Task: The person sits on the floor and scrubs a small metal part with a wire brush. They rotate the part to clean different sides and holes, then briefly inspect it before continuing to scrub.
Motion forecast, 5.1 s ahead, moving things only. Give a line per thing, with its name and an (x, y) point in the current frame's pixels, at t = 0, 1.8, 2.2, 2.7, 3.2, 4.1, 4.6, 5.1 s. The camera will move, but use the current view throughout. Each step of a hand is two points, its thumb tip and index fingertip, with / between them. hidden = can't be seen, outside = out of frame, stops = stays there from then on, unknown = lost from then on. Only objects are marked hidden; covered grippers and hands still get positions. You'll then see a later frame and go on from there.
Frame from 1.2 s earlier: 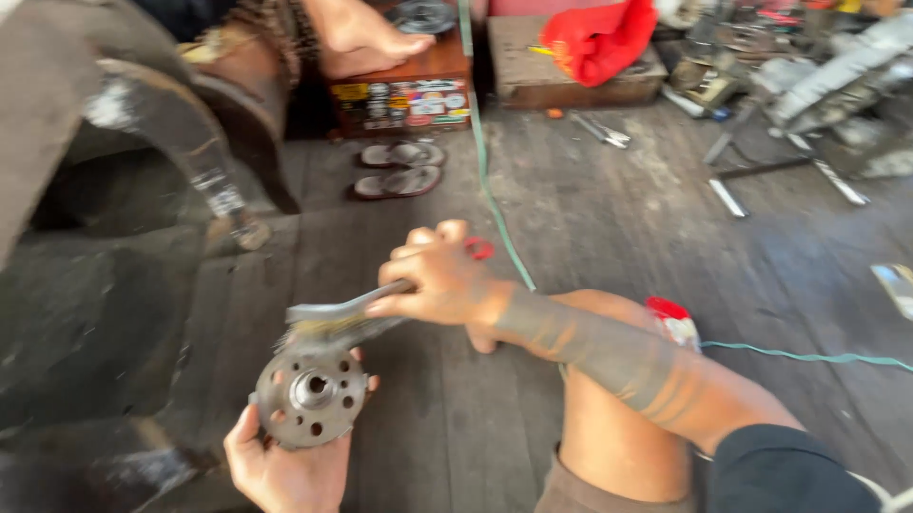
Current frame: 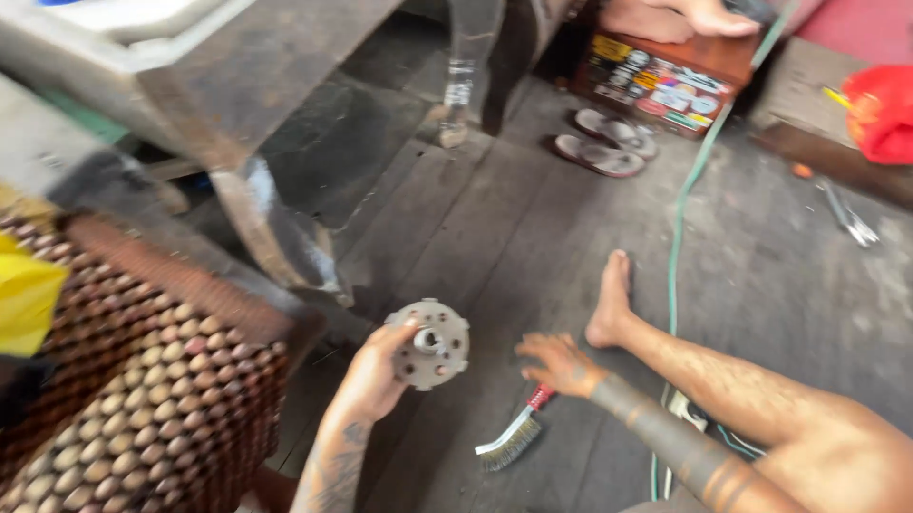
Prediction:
round perforated metal plate with hub: (428, 343) (515, 442) (452, 487) outside outside (528, 257) (463, 220) (437, 220)
wire brush with red handle: (524, 416) (556, 385) (539, 437) (549, 367) (560, 284) (731, 108) (594, 241) (554, 220)
left hand: (417, 322)/(435, 317) (497, 414)/(522, 410) (425, 462)/(489, 450) outside/(408, 491) outside/(388, 483) (455, 229)/(515, 181) (400, 209)/(437, 160) (369, 214)/(402, 161)
right hand: (592, 284)/(596, 275) (622, 260)/(630, 263) (628, 264)/(629, 264) unknown

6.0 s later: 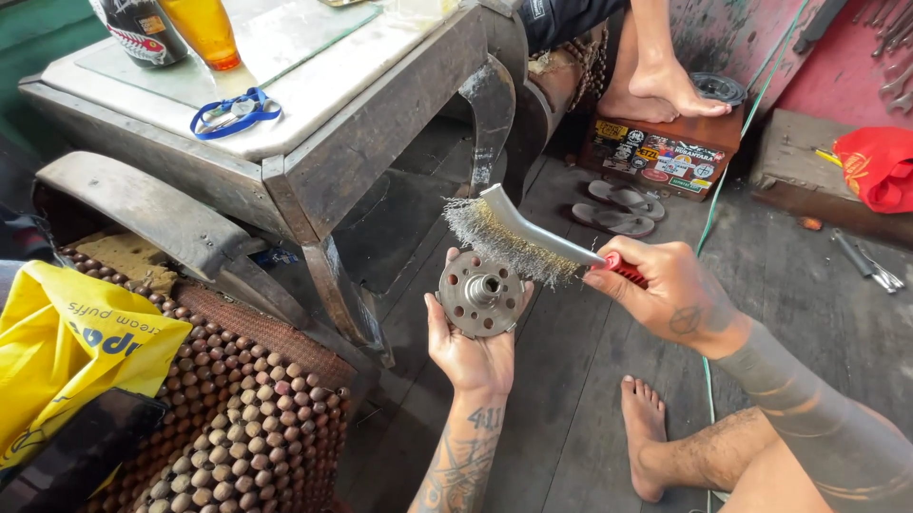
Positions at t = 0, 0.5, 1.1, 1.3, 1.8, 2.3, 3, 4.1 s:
round perforated metal plate with hub: (481, 294) (458, 297) (455, 327) (478, 334) (460, 306) (520, 309) (497, 304) (483, 271)
wire brush with red handle: (571, 254) (554, 269) (536, 285) (519, 298) (552, 273) (535, 282) (531, 283) (565, 258)
left hand: (425, 295)/(452, 254) (401, 302)/(427, 264) (404, 328)/(442, 280) (414, 327)/(453, 282) (403, 308)/(447, 260) (522, 338)/(499, 269) (491, 337)/(485, 275) (478, 289)/(462, 259)
right hand: (586, 277)/(595, 278) (572, 284)/(593, 284) (548, 300)/(572, 291) (544, 308)/(567, 300) (565, 287)/(590, 279) (562, 292)/(588, 289) (557, 294)/(584, 289) (590, 276)/(617, 272)

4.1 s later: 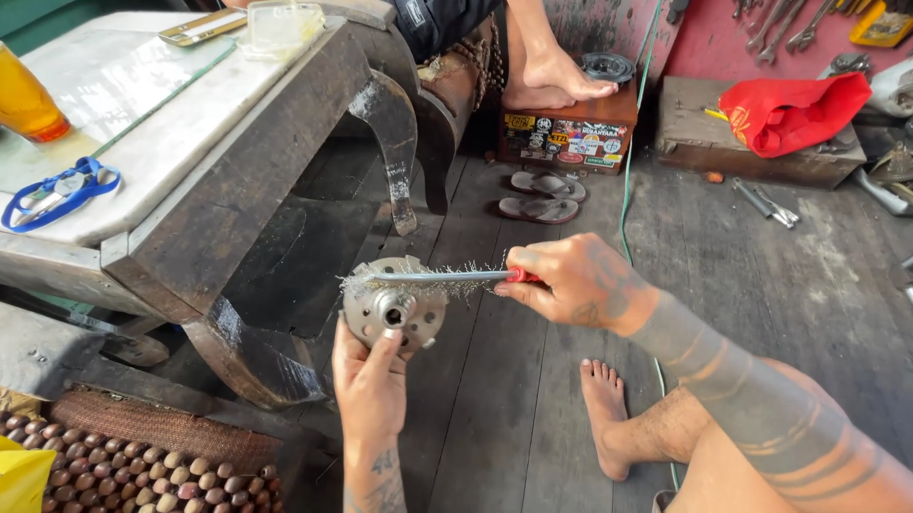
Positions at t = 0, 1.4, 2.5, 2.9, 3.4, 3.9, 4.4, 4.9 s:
round perforated metal plate with hub: (395, 306) (409, 325) (350, 327) (363, 336) (415, 350) (400, 354) (404, 343) (432, 351)
wire brush with red handle: (474, 276) (454, 294) (459, 300) (461, 302) (458, 312) (462, 315) (463, 309) (457, 321)
left hand: (392, 328)/(371, 298) (382, 318)/(380, 296) (368, 335)/(351, 313) (390, 350)/(374, 320) (431, 361)/(417, 321) (414, 369)/(400, 318) (417, 358)/(408, 328) (439, 368)/(433, 341)
right hand: (501, 291)/(527, 280) (477, 306)/(508, 297) (480, 314)/(513, 306) (475, 322)/(503, 313) (481, 328)/(512, 318) (483, 328)/(517, 315) (487, 326)/(516, 315) (482, 337)/(515, 321)

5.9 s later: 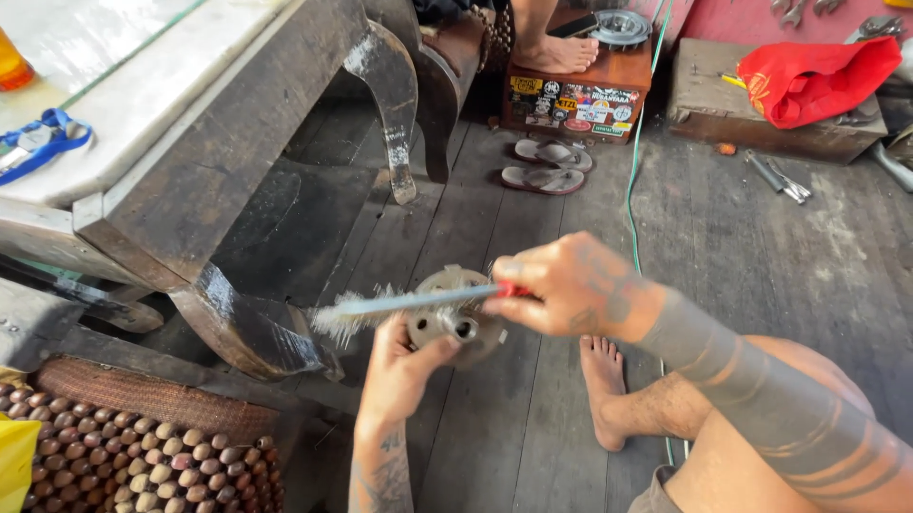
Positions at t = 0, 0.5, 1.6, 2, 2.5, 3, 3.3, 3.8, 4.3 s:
round perforated metal plate with hub: (455, 318) (414, 314) (445, 333) (418, 349) (301, 500) outside outside (272, 489) (304, 494)
wire brush with red handle: (464, 295) (485, 286) (463, 305) (471, 304) (334, 380) outside (253, 384) (317, 379) (324, 399)
left hand: (457, 337)/(453, 322) (422, 332)/(415, 323) (418, 327)/(426, 324) (385, 359)/(421, 317) outside/(295, 442) outside outside/(198, 472) outside/(253, 446) outside/(281, 438)
right hand: (495, 303)/(514, 289) (505, 298)/(517, 286) (494, 318)/(505, 306) (492, 322)/(525, 306) (369, 390)/(379, 356) outside (283, 386)/(294, 379) (345, 373)/(336, 371) (335, 387)/(325, 368)

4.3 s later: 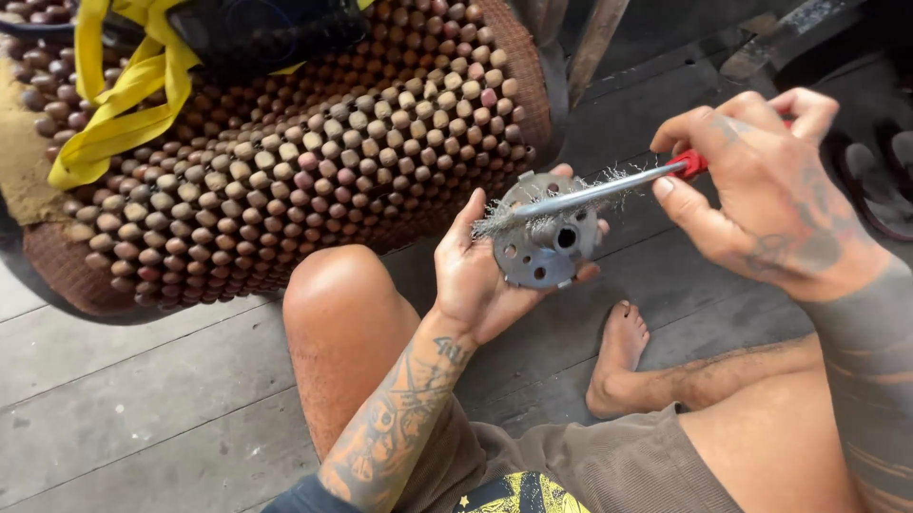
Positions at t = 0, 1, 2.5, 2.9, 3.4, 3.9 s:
round perforated metal plate with hub: (545, 232) (599, 265) (602, 274) (605, 272) (595, 263) (596, 274)
wire brush with red handle: (635, 181) (686, 221) (654, 230) (646, 237) (678, 198) (657, 223)
left hand: (480, 185)/(569, 172) (571, 253)/(615, 248) (557, 249)/(593, 252) (555, 253)/(576, 262) (555, 246)/(614, 233) (553, 250)/(608, 229)
right hand: (668, 182)/(665, 156) (677, 238)/(694, 192) (652, 243)/(655, 189) (640, 253)/(654, 199) (679, 213)/(690, 166) (650, 248)/(664, 192)

